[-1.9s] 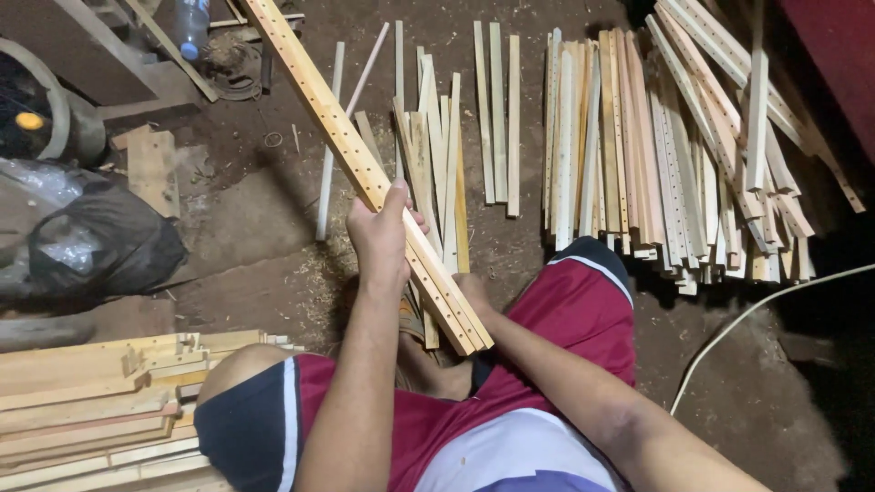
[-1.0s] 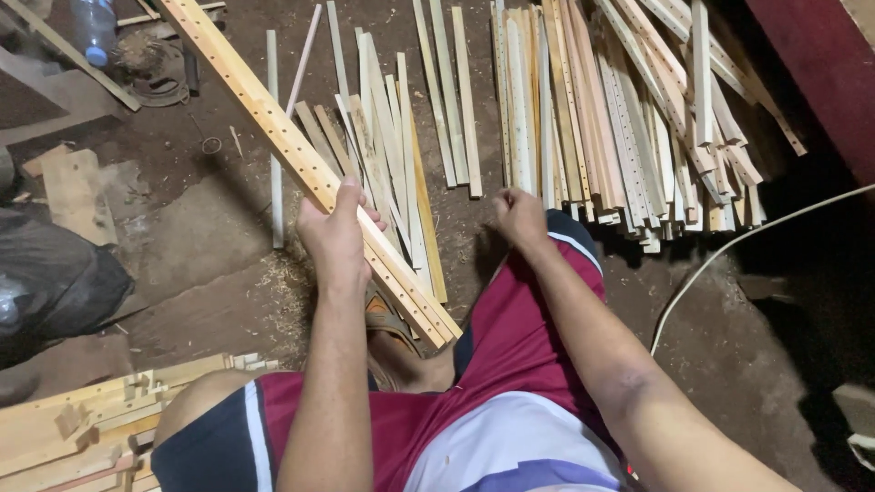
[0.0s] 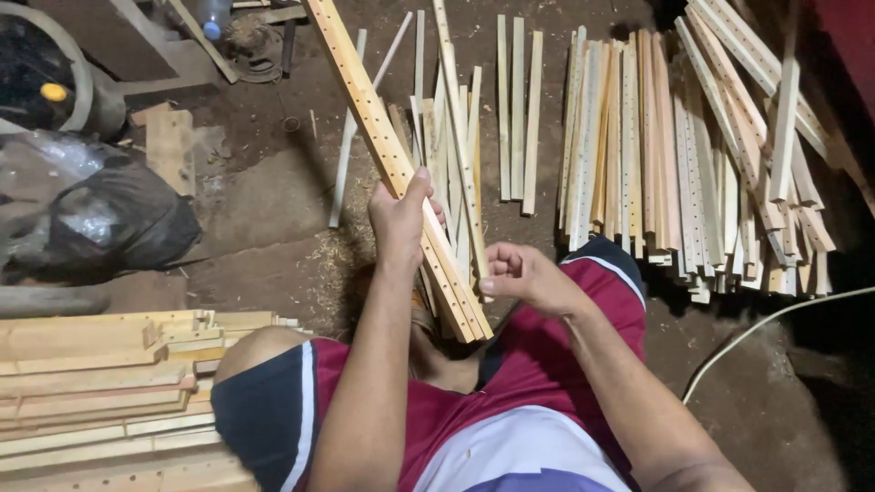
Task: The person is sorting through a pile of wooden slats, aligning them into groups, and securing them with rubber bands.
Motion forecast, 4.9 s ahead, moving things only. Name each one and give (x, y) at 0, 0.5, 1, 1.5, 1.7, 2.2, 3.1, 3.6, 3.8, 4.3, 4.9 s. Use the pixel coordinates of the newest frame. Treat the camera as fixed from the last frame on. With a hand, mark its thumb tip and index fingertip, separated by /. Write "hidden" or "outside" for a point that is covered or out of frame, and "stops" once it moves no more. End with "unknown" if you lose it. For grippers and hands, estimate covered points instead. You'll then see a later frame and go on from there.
bundle of drilled wooden slats: (392, 161) (352, 166) (327, 210) (265, 283) (216, 254) (222, 269) (294, 228) (341, 201) (339, 178) (351, 189) (370, 192)
pale drilled wooden slat: (459, 144) (367, 141) (361, 196) (282, 267) hidden hidden hidden hidden hidden hidden hidden
yellowish wooden slat: hidden hidden hidden hidden hidden hidden (587, 111) (358, 194) (351, 174) hidden hidden
left hand: (422, 172)/(418, 187) (394, 181)/(373, 184) (367, 214)/(346, 211) (306, 274)/(288, 275) (286, 261)/(268, 264) (285, 274)/(267, 272) (348, 240)/(332, 239) (373, 222)/(359, 228) (405, 217)/(375, 219) (408, 221)/(400, 221) (422, 226)/(407, 224)
right hand: (483, 288)/(480, 269) (463, 305)/(475, 278) (435, 340)/(421, 280) (382, 387)/(375, 383) (463, 297)/(413, 309) (549, 209)/(539, 216) (604, 213)/(601, 212) (479, 341)/(471, 322) (472, 371)/(468, 325) (618, 261)/(632, 248) (644, 232)/(649, 233)

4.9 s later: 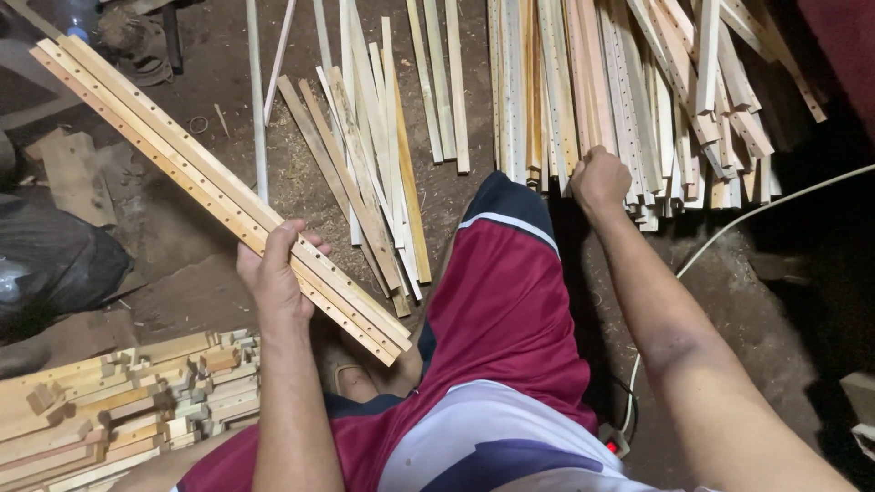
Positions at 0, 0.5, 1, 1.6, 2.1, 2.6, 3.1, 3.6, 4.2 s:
bundle of drilled wooden slats: (223, 198) (236, 198) (232, 206) (236, 206) (251, 205) (269, 197) (295, 173) (337, 153) (329, 154)
left hand: (294, 222)/(283, 222) (301, 219)/(285, 222) (298, 225)/(282, 227) (303, 228)/(281, 231) (309, 225)/(290, 228) (326, 220)/(306, 220) (354, 196)/(340, 196) (386, 179)/(368, 179) (378, 184)/(362, 182)
right hand: (580, 166)/(586, 166) (524, 180)/(527, 177) (529, 170)/(544, 172) (513, 172)/(537, 159) (546, 194)/(567, 180) (556, 185)/(562, 184) (556, 182)/(555, 183) (565, 186)/(565, 187) (553, 173)/(560, 190)

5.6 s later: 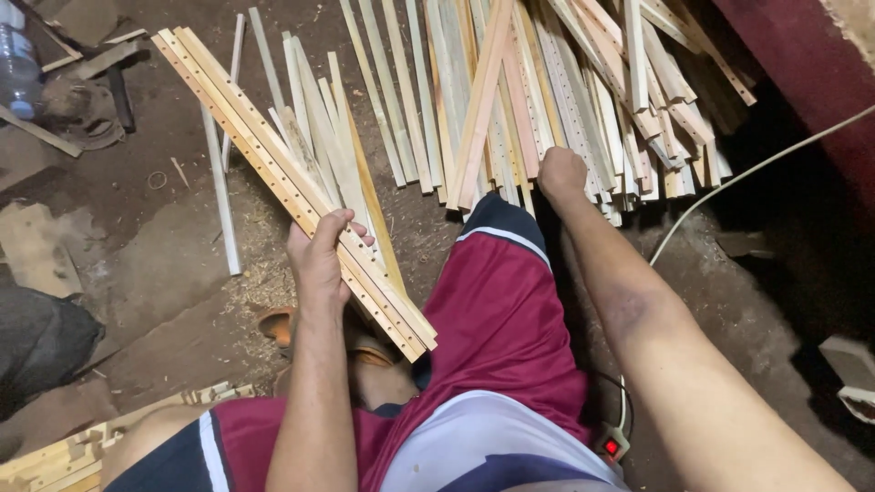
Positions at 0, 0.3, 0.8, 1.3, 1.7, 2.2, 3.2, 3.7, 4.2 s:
bundle of drilled wooden slats: (298, 189) (283, 191) (297, 179) (309, 168) (272, 178) (245, 186) (198, 255) (197, 259) (223, 243)
pale drilled wooden slat: (535, 75) (528, 75) (470, 126) (314, 140) (279, 172) hidden hidden hidden hidden
thin rubber band: hidden hidden hidden hidden hidden hidden hidden (399, 302) (382, 231)
left hand: (345, 213)/(327, 213) (333, 206)/(318, 208) (345, 199)/(336, 195) (341, 193)/(329, 193) (325, 194)/(325, 200) (311, 202)/(303, 210) (188, 203)/(169, 191) (194, 216)/(167, 201) (240, 221)/(224, 202)
right hand: (545, 164)/(548, 169) (539, 166)/(547, 173) (471, 194)/(471, 217) (381, 273)/(378, 239) (362, 311)/(355, 259) (362, 339)/(354, 260) (413, 264)/(419, 252) (410, 310)/(406, 312) (393, 244)/(393, 242)

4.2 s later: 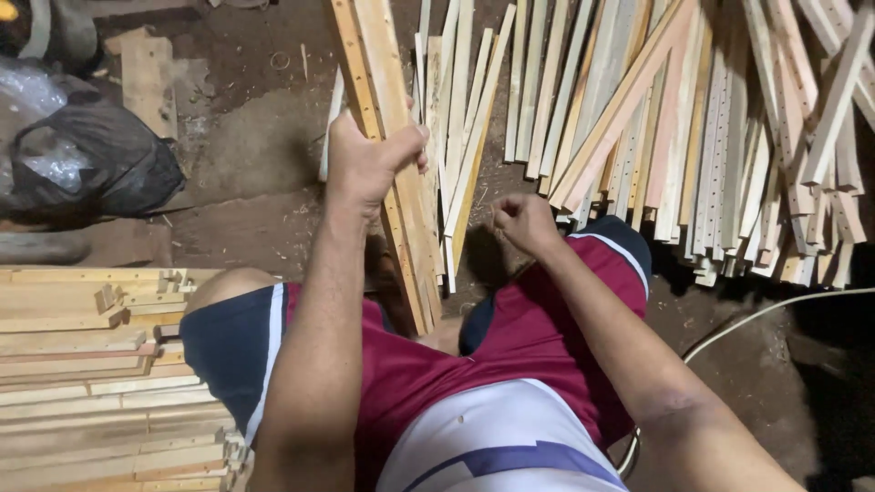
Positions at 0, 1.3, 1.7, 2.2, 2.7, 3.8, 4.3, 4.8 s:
bundle of drilled wooden slats: (387, 150) (505, 154) (516, 175) (514, 169) (522, 177) (519, 183) (513, 187) (513, 196)
thin rubber band: (485, 198) (536, 152) (570, 125) (556, 155) (602, 112) (706, 65) (711, 46) (677, 99)
left hand: (415, 137)/(403, 111) (527, 211)/(524, 171) (514, 263)/(525, 223) (532, 228)/(535, 167) (521, 247)/(526, 213) (521, 239)/(519, 180) (521, 235)/(515, 168) (510, 241)/(514, 173)
right hand: (491, 215)/(491, 213) (520, 147)/(523, 147) (581, 123)/(581, 132) (528, 154)/(530, 168) (623, 113)/(624, 125) (728, 25)/(712, 24) (740, 2)/outside (696, 50)/(697, 13)

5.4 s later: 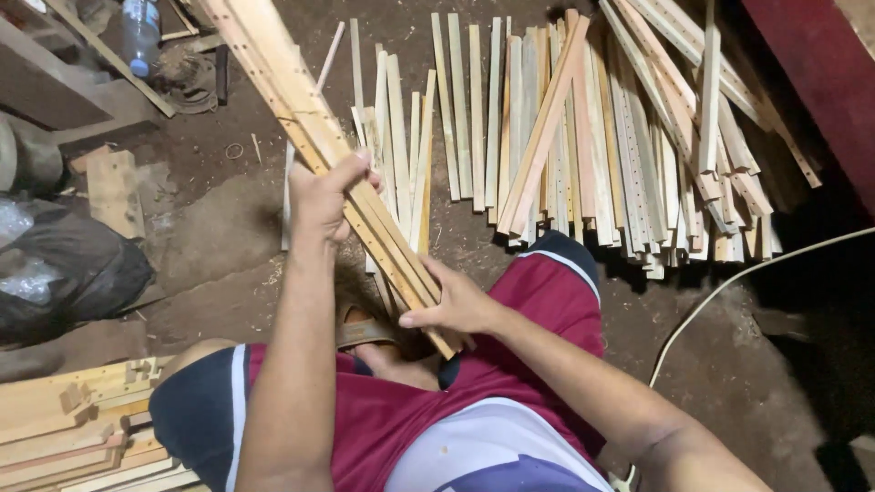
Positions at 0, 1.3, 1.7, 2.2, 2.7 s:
bundle of drilled wooden slats: (328, 164) (295, 232) (290, 211) (351, 205) (362, 215)
thin rubber band: (301, 116) (329, 307) (344, 306) hidden hidden
thin rubber band: hidden hidden (439, 291) (398, 132) (392, 70)
left hand: (363, 148)/(338, 148) (312, 173)/(297, 168) (303, 191)/(289, 182) (407, 212)/(371, 132) (411, 222)/(393, 191)
right hand: (404, 329)/(412, 260) (430, 317)/(439, 304) (440, 297)/(444, 294) (382, 144)/(384, 142) (400, 19)/(436, 57)

